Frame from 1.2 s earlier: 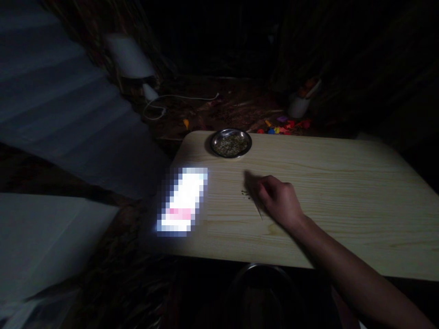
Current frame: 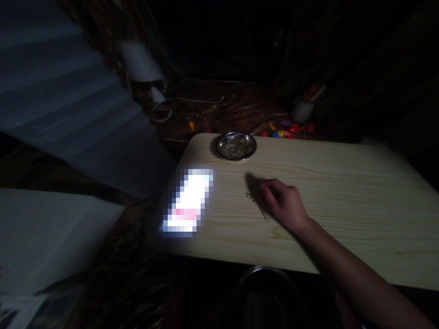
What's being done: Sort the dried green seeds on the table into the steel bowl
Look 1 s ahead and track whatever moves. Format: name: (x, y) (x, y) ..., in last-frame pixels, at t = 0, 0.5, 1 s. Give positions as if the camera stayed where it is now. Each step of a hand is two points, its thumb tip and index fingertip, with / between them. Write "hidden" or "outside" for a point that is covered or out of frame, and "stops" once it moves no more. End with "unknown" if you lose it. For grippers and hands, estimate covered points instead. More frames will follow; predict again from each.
right hand: (264, 189)/(260, 189) (262, 191)/(257, 191) (318, 175)/(315, 174)

